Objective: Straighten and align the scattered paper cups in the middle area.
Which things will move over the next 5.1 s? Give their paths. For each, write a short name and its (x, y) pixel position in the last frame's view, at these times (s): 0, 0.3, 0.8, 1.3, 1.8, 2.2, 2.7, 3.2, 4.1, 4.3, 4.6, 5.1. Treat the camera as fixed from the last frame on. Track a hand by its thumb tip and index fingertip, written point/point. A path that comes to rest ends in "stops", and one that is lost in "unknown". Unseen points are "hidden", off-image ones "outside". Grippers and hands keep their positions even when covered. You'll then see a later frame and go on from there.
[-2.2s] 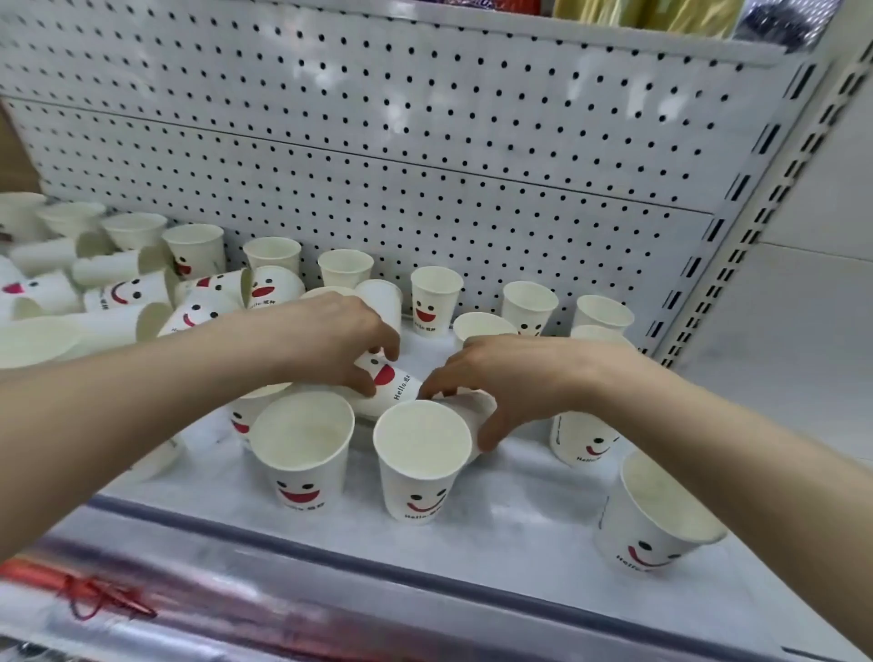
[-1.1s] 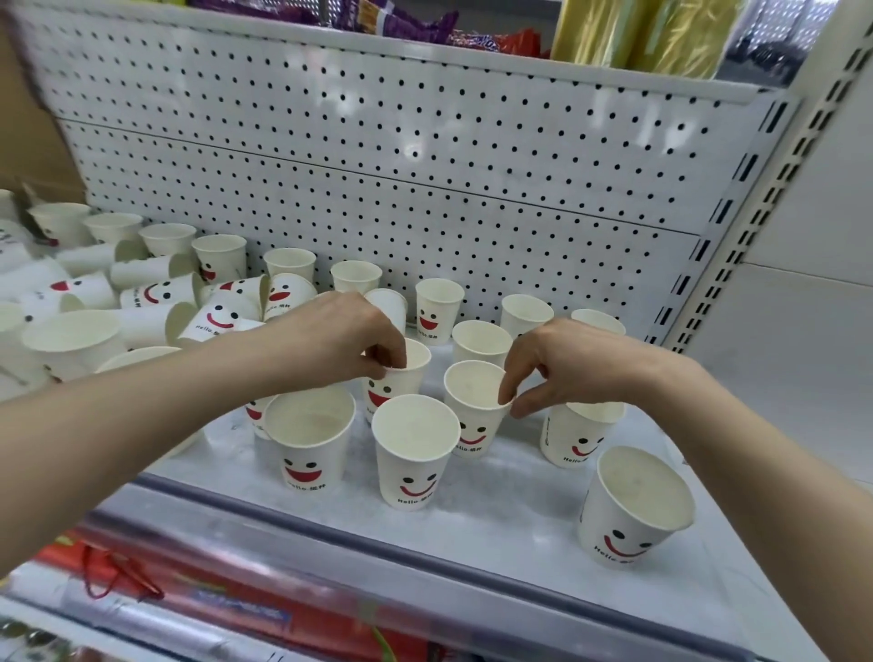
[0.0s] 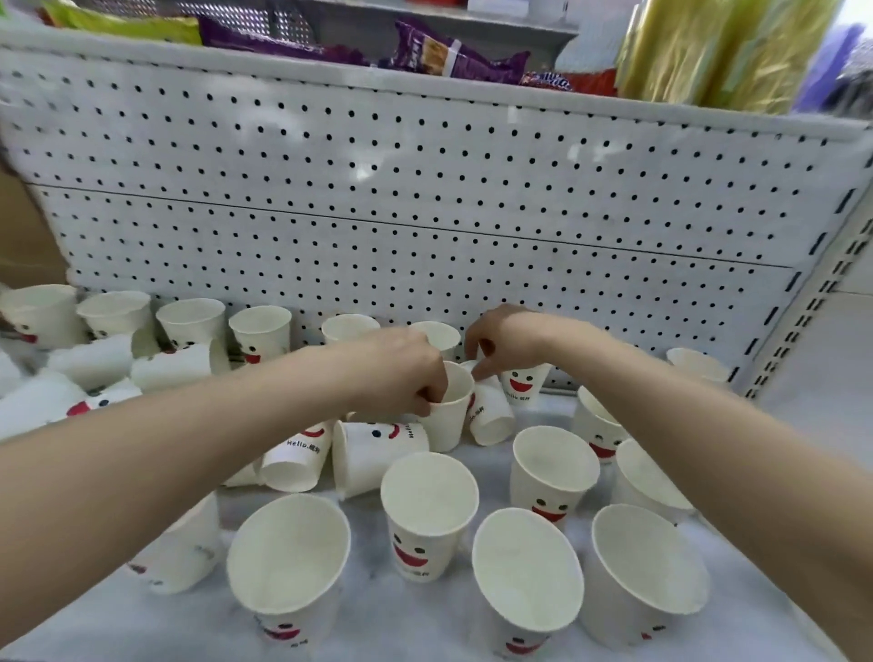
white smiley paper cup: (490, 410) (519, 413) (541, 409) (530, 399) (525, 401) (525, 399) (524, 417) stops
white smiley paper cup: (296, 457) (296, 457) (296, 457) (296, 457) (296, 457) (296, 457) (296, 457) (273, 435) (287, 413) (302, 415) (314, 415) (322, 414)
white smiley paper cup: hidden hidden hidden hidden hidden (368, 412) (368, 412) (342, 389) (356, 377) (372, 385) (380, 385) (380, 385)
left hand: (425, 401)/(423, 400) (409, 395)/(397, 400) (414, 398)/(401, 403) (432, 391)/(417, 393) (453, 399)/(451, 392) (430, 392)/(436, 385) (310, 388)/(320, 358) (305, 403)/(317, 384) (297, 407)/(308, 397) (300, 414)/(310, 402) (307, 417)/(316, 404) (303, 420)/(324, 396)
right hand: (470, 376)/(467, 358) (476, 390)/(475, 384) (506, 399)/(512, 393) (534, 383)/(535, 381) (534, 410)/(545, 406) (553, 404)/(548, 404) (439, 356)/(425, 350) (346, 382)/(355, 349) (379, 360)/(379, 357) (389, 384)/(388, 381) (345, 402)/(380, 396) (396, 401)/(391, 405)

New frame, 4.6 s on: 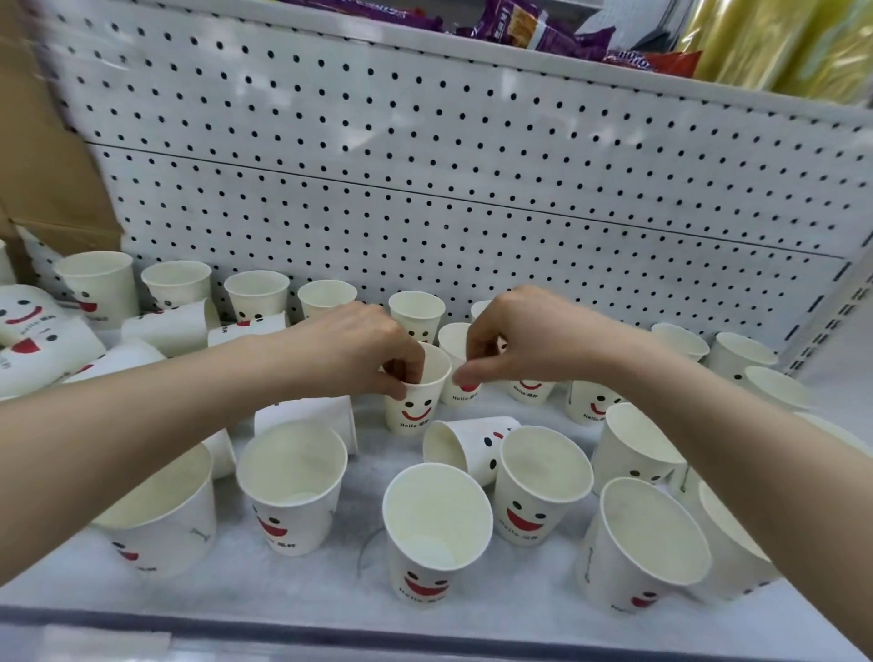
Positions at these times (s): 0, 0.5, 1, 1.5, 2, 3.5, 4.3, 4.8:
white smiley paper cup: (468, 445) (490, 427) (500, 410) (490, 413) (490, 413) (490, 413) (490, 413) hidden
white smiley paper cup: hidden hidden (298, 381) (301, 376) (264, 366) (290, 353) stops
white smiley paper cup: hidden hidden (370, 353) (370, 353) (356, 337) (330, 333) hidden hidden
white smiley paper cup: (307, 416) (307, 416) (307, 416) (307, 416) (307, 416) (303, 388) (332, 406) (332, 406)
white smiley paper cup: hidden hidden hidden (168, 440) (168, 440) (174, 413) (205, 407) (205, 407)
left hand: (404, 391)/(410, 378) (400, 394)/(417, 371) (332, 372)/(353, 349) (309, 359)/(342, 341) (293, 336)/(294, 331) (185, 389)/(191, 380) (141, 385)/(172, 354) (160, 309)/(203, 301)
right hand: (455, 376)/(483, 371) (495, 376)/(493, 381) (523, 368)/(541, 378) (392, 325)/(415, 324) (377, 321)/(388, 329) (311, 364)/(326, 370) (318, 342)/(303, 338) (257, 304)/(287, 303)

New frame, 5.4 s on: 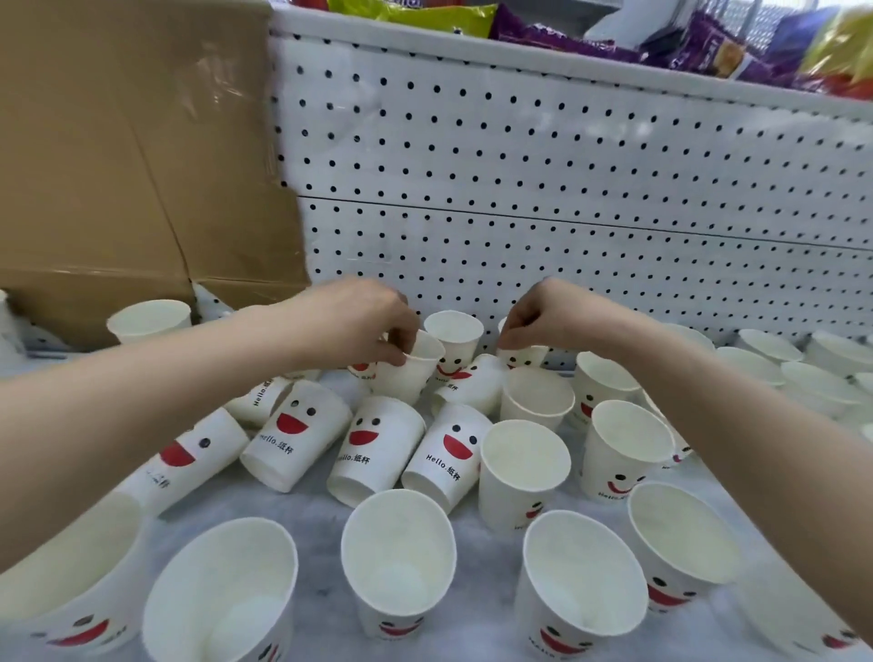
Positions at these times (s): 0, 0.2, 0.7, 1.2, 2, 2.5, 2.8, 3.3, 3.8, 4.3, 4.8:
white smiley paper cup: (406, 366) (397, 360) (377, 381) (369, 378) (363, 384) (360, 388) (360, 388) (360, 388) hidden hidden hidden
white smiley paper cup: (471, 385) (469, 386) (476, 374) (466, 375) (453, 381) (453, 381) hidden hidden hidden hidden hidden
white smiley paper cup: (375, 448) (375, 448) (375, 448) (375, 448) (370, 461) (339, 466) (338, 482) stops
white smiley paper cup: (447, 455) (447, 455) (447, 455) (447, 455) (448, 464) (445, 476) (430, 443) (443, 461) (408, 458) hidden hidden
white smiley paper cup: (296, 434) (296, 434) (296, 434) (296, 434) (296, 434) (296, 434) (296, 434) (296, 434) (296, 434) (253, 476) (223, 450)
left hand: (403, 357)/(403, 348) (393, 357)/(388, 347) (380, 384)/(377, 372) (353, 397)/(364, 383) (401, 440)/(398, 411) (344, 471)/(346, 457) (331, 512)/(332, 496) (308, 430)/(314, 427) (230, 379)/(266, 360) (180, 384)/(233, 366) (189, 368)/(188, 336)
right hand: (495, 342)/(510, 347) (482, 356)/(524, 355) (482, 351)/(491, 353) (495, 369)/(491, 374) (450, 424)/(471, 420) (429, 454)/(458, 449) (437, 425)/(450, 429) (428, 416)/(448, 416) (288, 400)/(317, 393) (260, 409)/(283, 401) (235, 400)/(262, 395)

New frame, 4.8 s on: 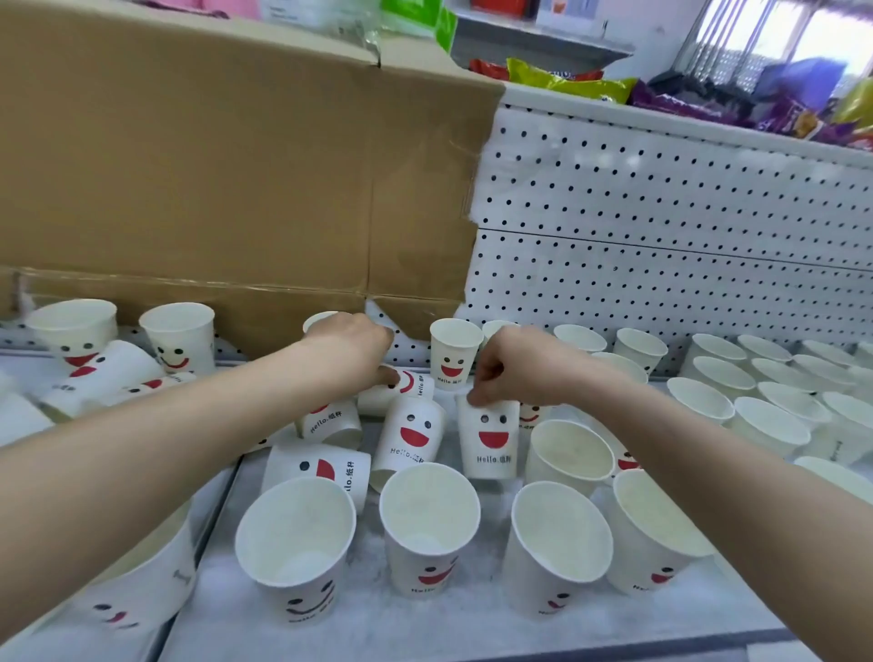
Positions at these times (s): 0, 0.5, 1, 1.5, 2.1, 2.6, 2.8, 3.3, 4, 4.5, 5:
white smiley paper cup: (488, 434) (486, 403) (511, 412) (517, 424) (517, 424) (517, 424) (517, 424) hidden hidden hidden hidden
white smiley paper cup: (408, 437) (408, 437) (408, 437) (428, 434) (454, 419) (465, 431) (461, 434) (461, 434) (461, 434) (461, 434) hidden
white smiley paper cup: (398, 390) (426, 376) (461, 374) (434, 399) (434, 399) (434, 399) (434, 399) hidden hidden hidden hidden
white smiley paper cup: (331, 420) (331, 420) (331, 420) (345, 402) (361, 383) (370, 408) (370, 408) (370, 408) hidden hidden hidden
white smiley paper cup: (316, 471) (316, 471) (316, 471) (316, 471) (316, 471) (316, 471) (316, 471) (325, 460) (321, 434) (325, 441) (326, 454)
white smiley paper cup: hidden hidden hidden (245, 434) (245, 434) (245, 434) (245, 434) (232, 425) (255, 386) (264, 404) (264, 404)
white smiley paper cup: hidden hidden hidden hidden hidden hidden hidden (142, 429) (142, 429) (142, 429) (172, 436)
left hand: (400, 372)/(383, 345) (396, 363)/(411, 338) (421, 369)/(434, 359) (338, 399)/(336, 363) (357, 373)/(365, 358) (349, 396)/(363, 369) (274, 390)/(290, 360) (241, 419)/(283, 370) (250, 376)/(250, 370) (214, 378)/(242, 364) (60, 389)/(109, 355)
right hand: (470, 396)/(484, 393) (491, 408)/(498, 397) (497, 411)/(509, 398) (421, 420)/(445, 403) (448, 389)/(470, 385) (429, 400)/(438, 394) (371, 397)/(351, 390) (294, 462)/(263, 447) (315, 439)/(318, 434) (286, 404)/(301, 405) (109, 430)/(138, 387)

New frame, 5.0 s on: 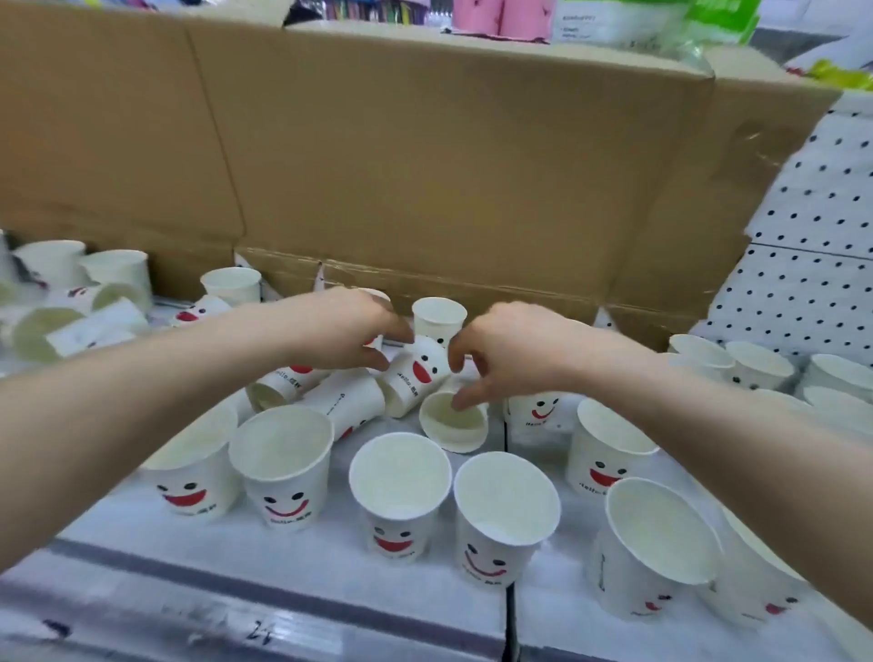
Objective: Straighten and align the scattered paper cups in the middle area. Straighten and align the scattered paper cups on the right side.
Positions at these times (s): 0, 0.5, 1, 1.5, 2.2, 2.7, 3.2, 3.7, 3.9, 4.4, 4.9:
white smiley paper cup: (454, 416) (486, 393) (492, 429) (484, 426) (481, 424) (481, 424) (481, 424) (481, 424) (481, 424) hidden hidden
white smiley paper cup: (413, 374) (418, 378) (419, 353) (403, 373) (390, 356) (390, 356) (390, 356) (390, 356) (390, 356) (390, 356) hidden
white smiley paper cup: (286, 384) (286, 384) (286, 384) (286, 384) (293, 371) (301, 367) (297, 361) (305, 371) (305, 362) stops
white smiley paper cup: (344, 405) (344, 405) (344, 405) (344, 405) (344, 405) (342, 398) (353, 386) (384, 390) (392, 390) (410, 409) (410, 409)
white smiley paper cup: hidden hidden hidden hidden hidden (251, 350) (251, 350) (251, 350) (251, 350) (251, 350) (238, 330)
white smiley paper cup: hidden hidden hidden hidden hidden hidden hidden hidden hidden (178, 321) (195, 329)
left hand: (388, 364)/(413, 339) (413, 363)/(442, 339) (409, 344)/(422, 342) (408, 364)/(411, 357) (307, 340)/(338, 320) (304, 348)/(338, 333) (291, 340)/(308, 330) (289, 365)/(300, 351) (281, 355)/(300, 336) (193, 316)/(225, 303) (190, 322)/(229, 300)
right hand: (447, 405)/(455, 371) (487, 355)/(477, 339) (473, 379)/(452, 387) (456, 381)/(436, 393) (391, 328)/(403, 339) (342, 380)/(361, 380) (360, 368)/(344, 369) (391, 360)/(368, 367) (405, 345)/(367, 358) (268, 293)/(277, 302) (247, 321)/(258, 310)

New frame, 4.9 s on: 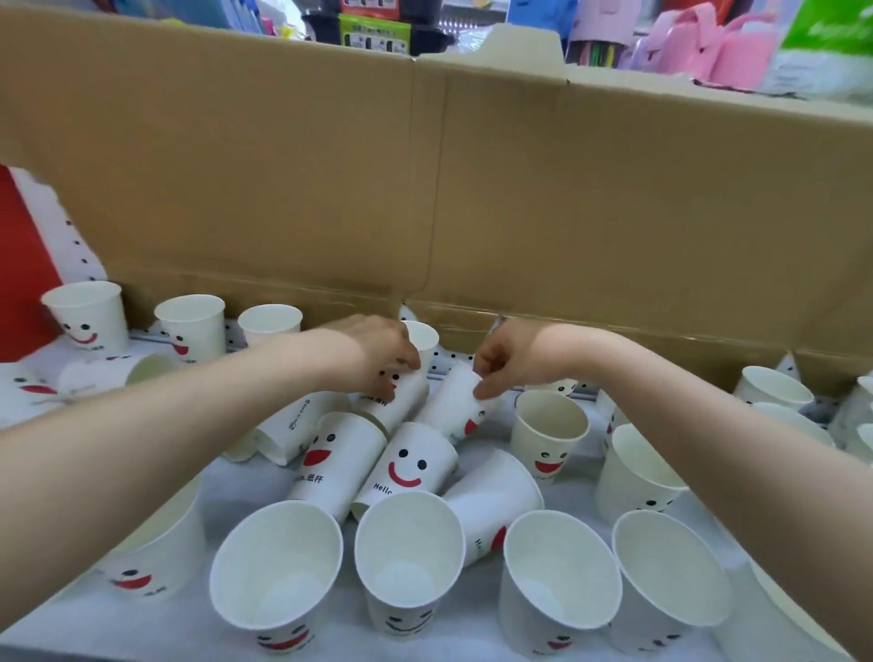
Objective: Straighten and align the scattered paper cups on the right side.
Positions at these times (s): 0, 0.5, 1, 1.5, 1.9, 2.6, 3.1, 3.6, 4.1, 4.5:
white smiley paper cup: (457, 403) (495, 401) (473, 394) stops
white smiley paper cup: (393, 400) (406, 396) (394, 397) (417, 392) (429, 394) (429, 385) stops
white smiley paper cup: (293, 424) (293, 424) (287, 416) (315, 366) (329, 380) (342, 370) (342, 370) (342, 370) (342, 370) hidden
white smiley paper cup: (337, 461) (337, 461) (337, 461) (337, 461) (337, 461) (309, 452) (303, 439) (301, 452) stops
white smiley paper cup: (406, 467) (406, 467) (406, 467) (406, 467) (406, 467) (387, 465) (384, 444) (388, 444) stops
white smiley paper cup: (491, 502) (491, 502) (491, 502) (491, 502) (491, 502) (491, 502) (491, 502) (493, 526) (471, 460) (485, 473)
left hand: (393, 393)/(420, 364) (393, 421)/(410, 376) (323, 407)/(343, 378) (319, 370)/(322, 365) (329, 383)/(347, 365) (335, 433)/(356, 414) (314, 444)/(309, 421) (390, 465)/(402, 442) (385, 455)/(389, 451) (370, 438)/(377, 417)
right hand: (476, 394)/(495, 384) (458, 377)/(477, 365) (401, 382)/(420, 379) (440, 375)/(432, 373) (457, 375)/(434, 371) (402, 440)/(418, 441) (391, 455)/(389, 443) (494, 463)/(549, 476) (498, 440)/(502, 440) (491, 452)/(485, 439)

